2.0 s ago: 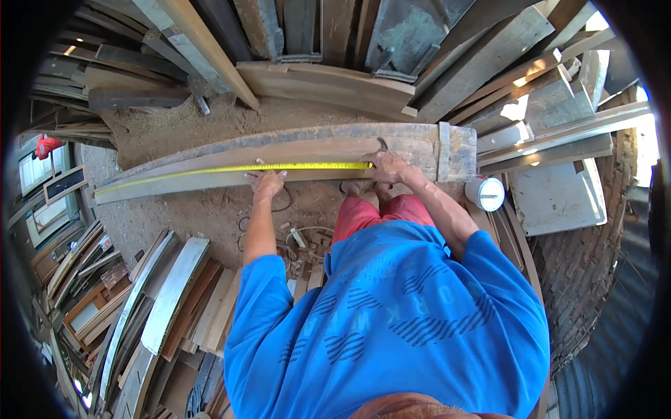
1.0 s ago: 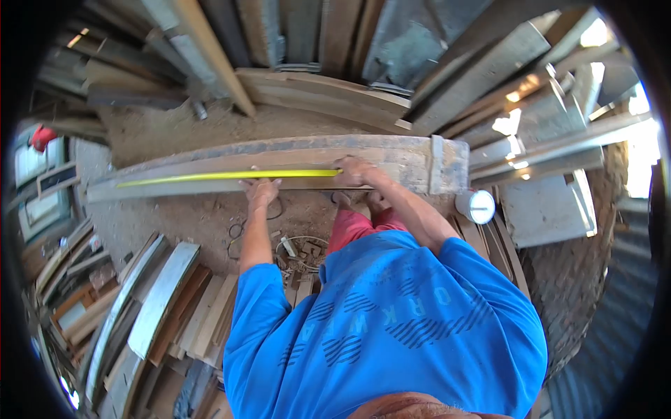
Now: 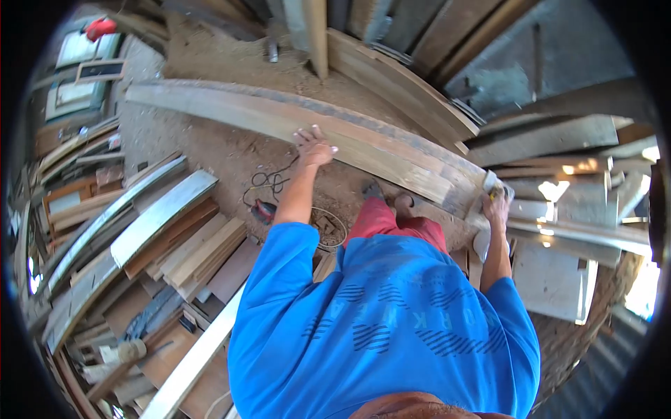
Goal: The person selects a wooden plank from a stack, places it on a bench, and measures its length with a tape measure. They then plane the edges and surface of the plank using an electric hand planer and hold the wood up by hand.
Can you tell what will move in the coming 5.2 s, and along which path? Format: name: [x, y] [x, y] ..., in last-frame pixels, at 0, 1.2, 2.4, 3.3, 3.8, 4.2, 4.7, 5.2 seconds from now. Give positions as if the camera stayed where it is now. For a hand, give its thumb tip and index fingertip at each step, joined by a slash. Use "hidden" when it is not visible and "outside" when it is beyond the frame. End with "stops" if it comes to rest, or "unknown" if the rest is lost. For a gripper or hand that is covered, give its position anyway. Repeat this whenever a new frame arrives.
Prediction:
long pale wooden plank with a notched end: [299, 126] [259, 169] [240, 186] [175, 285] [173, 289] [170, 289] [176, 290] [174, 294]
yellow tape measure: [493, 193] [481, 225] stops
left hand: [333, 149]/[313, 126] [362, 221]/[369, 216] [333, 241]/[354, 220] [178, 361]/[173, 353] [178, 362]/[169, 351] [179, 377]/[170, 360] [178, 363]/[170, 351] [181, 366]/[173, 360]
right hand: [486, 194]/[499, 184] [381, 231]/[385, 223] [396, 274]/[408, 248] outside outside outside outside outside

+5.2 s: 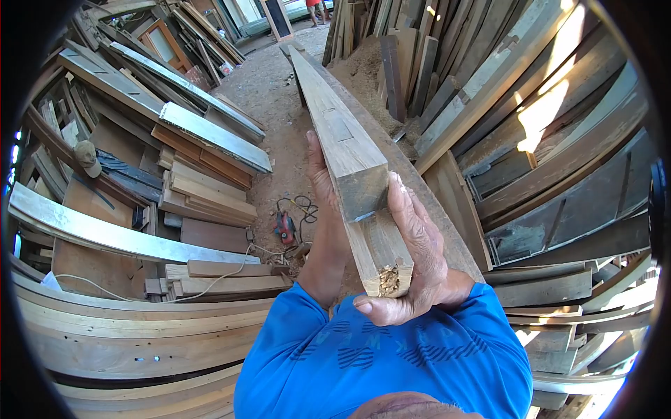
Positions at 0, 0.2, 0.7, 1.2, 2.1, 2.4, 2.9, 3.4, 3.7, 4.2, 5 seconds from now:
long pale wooden plank with a notched end: [335, 128] [338, 137] [313, 161] [315, 164] [349, 111] [350, 106] [364, 118] [376, 156] [382, 173] [374, 203] [357, 198]
left hand: [307, 137]/[330, 123] [309, 148]/[343, 138] [297, 201]/[351, 180] [342, 168]/[345, 171] [330, 128]/[366, 123] [331, 128]/[362, 122] [342, 132]/[379, 132] [389, 206]/[421, 203] [411, 241]/[415, 243] [391, 259]/[398, 264] [391, 278]/[386, 279]
right hand: [360, 310]/[394, 177] [365, 312]/[396, 192] [361, 317]/[345, 255] [362, 323]/[378, 261] [374, 275]/[387, 205] [377, 270]/[391, 202] [389, 260]/[402, 193] [440, 253]/[424, 259] [435, 276]/[422, 284] [414, 297]/[402, 304] [404, 295]/[403, 301]

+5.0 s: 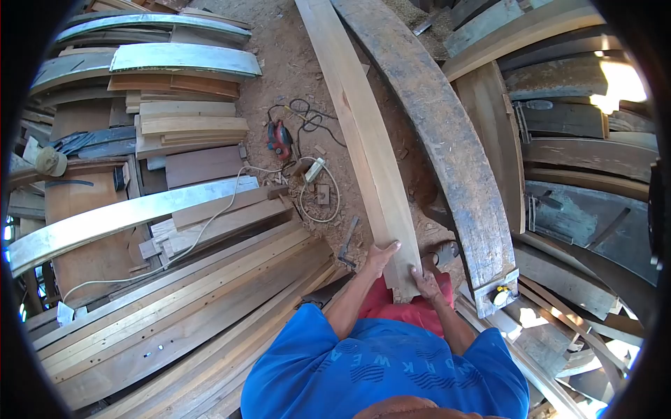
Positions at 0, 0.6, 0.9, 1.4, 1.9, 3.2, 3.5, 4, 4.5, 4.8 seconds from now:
long pale wooden plank with a notched end: [359, 120] [384, 116] [411, 104] hidden hidden hidden hidden hidden [274, 212] [289, 206]
left hand: [400, 244]/[395, 238] [421, 236]/[417, 223] [455, 277]/[452, 255] outside/[537, 413] unknown
right hand: [414, 267]/[413, 267] [444, 255]/[442, 256] [472, 289]/[467, 273] unknown

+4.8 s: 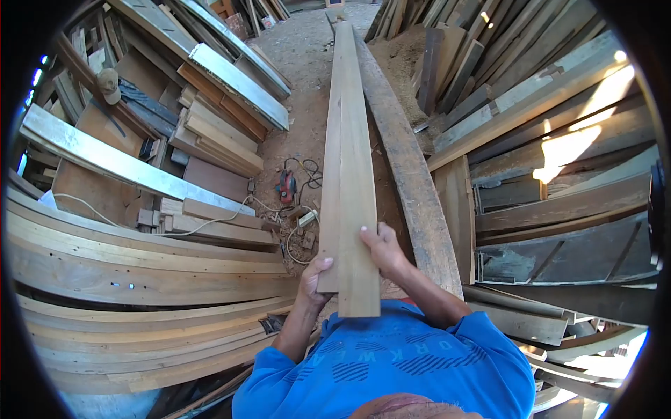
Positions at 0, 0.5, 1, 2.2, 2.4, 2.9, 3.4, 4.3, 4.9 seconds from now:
long pale wooden plank with a notched end: [348, 157] [362, 149] [327, 181] [341, 161] [363, 150] [370, 134] [384, 81] [374, 121] [412, 144]
left hand: [329, 261]/[343, 245] [346, 243]/[360, 231] [295, 302]/[307, 284] [325, 273]/[332, 256] [352, 248]/[354, 221] [385, 226]/[365, 166] [408, 133]/[354, 71] [301, 109]/[364, 102] [420, 219]/[410, 192]
right hand: [363, 228]/[358, 230] [382, 194]/[369, 201] [331, 240]/[326, 244] [353, 208]/[345, 216] [384, 180]/[367, 190] [400, 163]/[369, 161] [422, 108]/[387, 92] [409, 146]/[383, 144] [462, 219]/[440, 219]

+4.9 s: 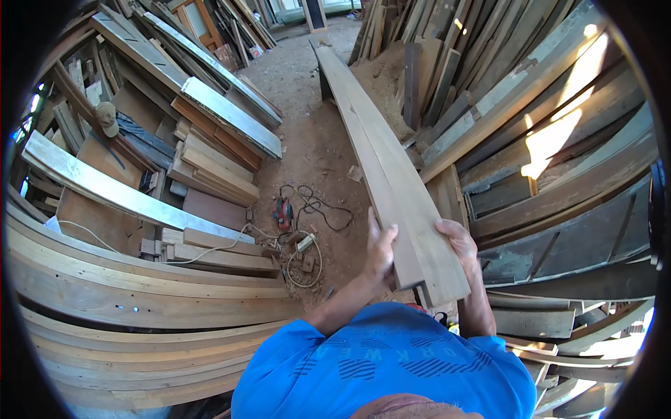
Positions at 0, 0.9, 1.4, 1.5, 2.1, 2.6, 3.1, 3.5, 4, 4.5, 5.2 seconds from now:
long pale wooden plank with a notched end: [383, 157] [344, 142] [348, 103] [350, 103] [364, 130] [376, 170] [365, 184] [359, 190] [333, 170] [317, 166] [332, 139]
left hand: [396, 226]/[386, 203] [290, 169]/[306, 158] [266, 140]/[281, 123] [267, 136]/[283, 120] [299, 136]/[323, 122] [397, 245]/[394, 243] [390, 273]/[379, 274] [377, 275]/[366, 271] [325, 277]/[314, 269] [286, 271]/[280, 262] [279, 264]/[270, 259]
right hand: [438, 222]/[419, 225] [417, 188]/[374, 174] [448, 166]/[377, 138] [445, 165]/[382, 127] [462, 196]/[396, 170] [418, 274]/[412, 278] [397, 295]/[395, 301] [381, 294]/[377, 304] [393, 271]/[399, 272] [406, 269]/[406, 277] [344, 153]/[347, 160]

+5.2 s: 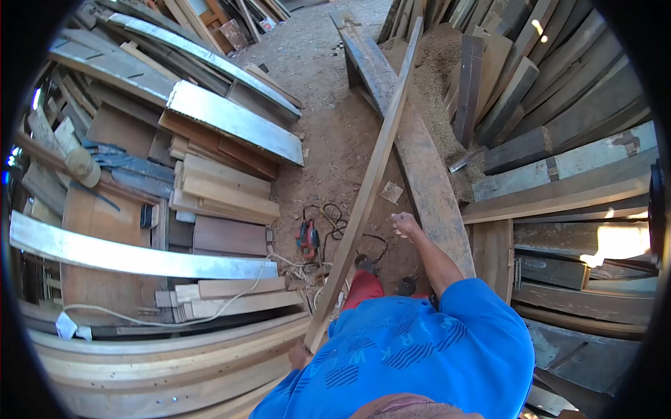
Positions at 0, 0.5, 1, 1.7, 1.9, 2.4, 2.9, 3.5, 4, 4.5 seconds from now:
long pale wooden plank with a notched end: [372, 183] [361, 173] [360, 152] [380, 124] [381, 124] [387, 82] [415, 48] [495, 59] [528, 111] [469, 175]
left hand: [312, 351]/[300, 343] [292, 332]/[282, 325] [323, 197]/[320, 199] [329, 199]/[337, 218] [333, 207]/[339, 219] [332, 178]/[338, 193] [350, 143]/[351, 161] [379, 109]/[376, 124] [392, 101]/[387, 111] [396, 107]/[387, 107]
right hand: [391, 215]/[393, 223] [359, 177]/[359, 186] [344, 186]/[355, 193] [377, 118]/[384, 126] [380, 121]/[387, 125] [387, 69]/[392, 74] [424, 18]/[427, 20] [498, 24]/[507, 29] [551, 94]/[552, 89] [498, 195]/[502, 199]

